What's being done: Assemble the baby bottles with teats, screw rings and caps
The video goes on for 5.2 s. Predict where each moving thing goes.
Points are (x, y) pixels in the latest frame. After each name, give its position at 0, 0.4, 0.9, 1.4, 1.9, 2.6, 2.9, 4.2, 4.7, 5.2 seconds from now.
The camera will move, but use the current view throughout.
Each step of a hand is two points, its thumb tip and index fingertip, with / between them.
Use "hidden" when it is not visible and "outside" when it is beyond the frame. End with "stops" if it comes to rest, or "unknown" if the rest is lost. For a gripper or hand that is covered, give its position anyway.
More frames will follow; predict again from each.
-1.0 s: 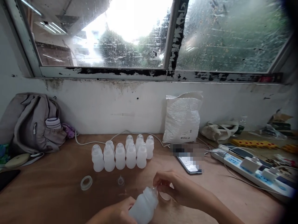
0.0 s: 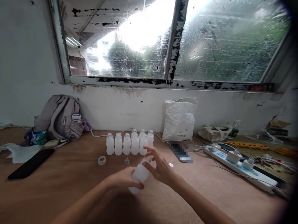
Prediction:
frosted baby bottle: (139, 179) (141, 184) (136, 160) (131, 154) (129, 139) (127, 135) (126, 124) (125, 167) (122, 177) (122, 183)
screw ring with fitted teat: (146, 164) (144, 165) (139, 152) (135, 147) (133, 129) (127, 129) (131, 117) (137, 165) (135, 176) (137, 181)
clear dome cap: (160, 169) (160, 169) (160, 169) (160, 169) (160, 169) (160, 169) (160, 169) (142, 165) (141, 176) (144, 183)
left hand: (143, 189)/(142, 181) (146, 196)/(152, 188) (140, 169)/(138, 163) (135, 160)/(130, 153) (120, 163)/(118, 152) (112, 163)/(117, 159) (116, 161)/(111, 150) (117, 161)/(120, 162) (117, 167)/(118, 168) (118, 173)/(118, 173)
right hand: (144, 163)/(144, 148) (138, 168)/(133, 163) (132, 152)/(131, 147) (132, 146)/(132, 144) (133, 125)/(133, 126) (124, 124)/(125, 123) (129, 116)/(130, 118) (143, 164)/(142, 163) (143, 180)/(138, 171) (145, 189)/(141, 173)

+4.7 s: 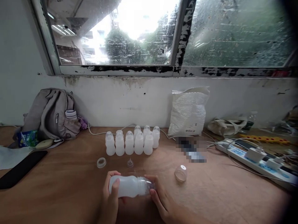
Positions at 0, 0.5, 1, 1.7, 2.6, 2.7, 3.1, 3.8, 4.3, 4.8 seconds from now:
frosted baby bottle: (125, 187) (126, 197) (134, 114) (128, 133) stops
screw ring with fitted teat: (142, 186) (146, 196) (149, 110) hidden hidden hidden hidden hidden hidden hidden
white screw ring: (101, 162) (101, 162) (101, 162) (101, 162) (104, 160) (104, 161) (106, 159) (131, 174) (132, 176) (134, 171)
clear silicone teat: (130, 162) (130, 162) (130, 162) (130, 162) (131, 163) (128, 164) (132, 176) (132, 174) (133, 177) (134, 172)
clear dome cap: (149, 186) (155, 198) (156, 109) (128, 126) stops
left hand: (119, 176)/(120, 176) (120, 187)/(120, 185) (110, 158)/(113, 157) (112, 165)/(114, 167) (105, 163)/(103, 156) (104, 163)/(103, 156) (110, 162)/(108, 157) (135, 179)/(135, 171) (133, 174)/(133, 173) (131, 168)/(131, 166)
right hand: (152, 191)/(145, 179) (157, 205)/(150, 184) (153, 109)/(152, 104) (127, 127)/(128, 125) (130, 166)/(130, 161) (129, 168)/(130, 164) (133, 182)/(132, 175) (142, 169)/(139, 168) (142, 171)/(137, 169) (138, 170)/(135, 172)

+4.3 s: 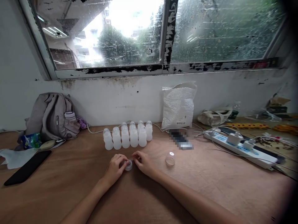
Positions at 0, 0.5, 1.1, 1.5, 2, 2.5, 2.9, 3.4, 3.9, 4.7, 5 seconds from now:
left hand: (128, 161)/(129, 161) (126, 157)/(126, 156) (128, 164)/(129, 158) (129, 166)/(129, 163) (129, 163)/(130, 165) (130, 163)/(130, 166) (129, 163)/(130, 165) (130, 163)/(130, 165) (129, 164)/(129, 164) (126, 164)/(126, 164) (125, 164)/(125, 163)
right hand: (136, 159)/(132, 158) (131, 158)/(130, 159) (133, 165)/(130, 158) (133, 166)/(131, 162) (131, 163)/(131, 163) (132, 164)/(132, 163) (131, 163)/(131, 165) (132, 163)/(131, 165) (132, 167)/(129, 161) (131, 166)/(127, 163) (131, 167)/(126, 165)

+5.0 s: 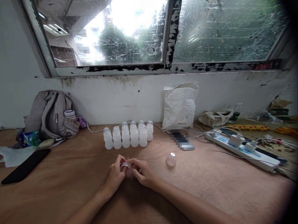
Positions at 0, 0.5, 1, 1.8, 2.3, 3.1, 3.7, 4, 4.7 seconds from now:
frosted baby bottle: (116, 131) (116, 131) (116, 131) (116, 131) (116, 131) (116, 131) (116, 131) (117, 128) (138, 162)
white screw ring: (126, 166) (127, 165) (129, 164) (128, 163) (127, 164) (129, 164) (129, 165) (130, 163) (144, 140)
clear silicone teat: (126, 166) (130, 163) (131, 163) (129, 163) (128, 163) (129, 163) (129, 164) (130, 162) (144, 138)
left hand: (126, 164)/(126, 163) (128, 165)/(128, 161) (133, 165)/(132, 159) (132, 167)/(130, 158) (132, 167)/(130, 160) (128, 164)/(126, 152) (119, 124)/(118, 123) (117, 122)/(116, 121) (137, 149)/(136, 153)
right hand: (132, 167)/(126, 165) (133, 157)/(134, 161) (133, 157)/(134, 160) (132, 160)/(129, 159) (131, 161)/(129, 160) (133, 162)/(131, 159) (131, 172)/(127, 161) (131, 168)/(129, 159) (146, 137)/(145, 135)

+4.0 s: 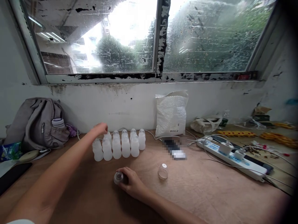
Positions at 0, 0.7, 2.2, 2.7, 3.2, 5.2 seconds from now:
frosted baby bottle: (108, 138) (126, 177) (130, 177) (128, 175) (127, 180) (134, 195)
white screw ring: (118, 178) (133, 152) (131, 158) (132, 158) (135, 162) (136, 172)
clear silicone teat: (118, 176) (132, 150) (131, 154) (133, 154) (137, 157) (137, 165)
left hand: (108, 131)/(107, 130) (125, 162)/(124, 167) (131, 172)/(135, 168) (125, 167)/(133, 173) (125, 168)/(136, 174) (138, 200)/(141, 195)
right hand: (119, 184)/(117, 173) (134, 149)/(134, 146) (131, 159)/(130, 155) (136, 161)/(131, 153) (138, 166)/(133, 158) (128, 171)/(127, 162)

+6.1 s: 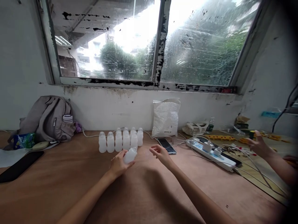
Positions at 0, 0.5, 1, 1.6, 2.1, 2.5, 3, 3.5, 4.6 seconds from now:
frosted baby bottle: (129, 157) (124, 157) (125, 163) (127, 171) (129, 171) (128, 174) (130, 173) (128, 172) (127, 173)
white screw ring: (133, 152) (131, 154) (134, 162) (135, 170) (135, 170) (136, 171) (137, 170) (135, 165) (126, 159)
clear dome cap: (153, 151) (134, 153) (137, 161) (137, 164) (138, 166) (138, 168) (140, 168) (140, 164) (127, 156)
left hand: (134, 161)/(130, 153) (126, 161)/(125, 152) (127, 170)/(129, 156) (130, 177)/(131, 163) (129, 174)/(130, 168) (130, 179)/(130, 167) (132, 178)/(132, 166) (127, 178)/(129, 165) (128, 154)/(126, 152)
right hand: (150, 149)/(152, 150) (136, 148)/(136, 153) (136, 153)/(135, 162) (136, 165)/(136, 172) (136, 166)/(136, 173) (136, 162)/(135, 170) (137, 158)/(135, 164) (144, 154)/(138, 161) (140, 157)/(137, 163)

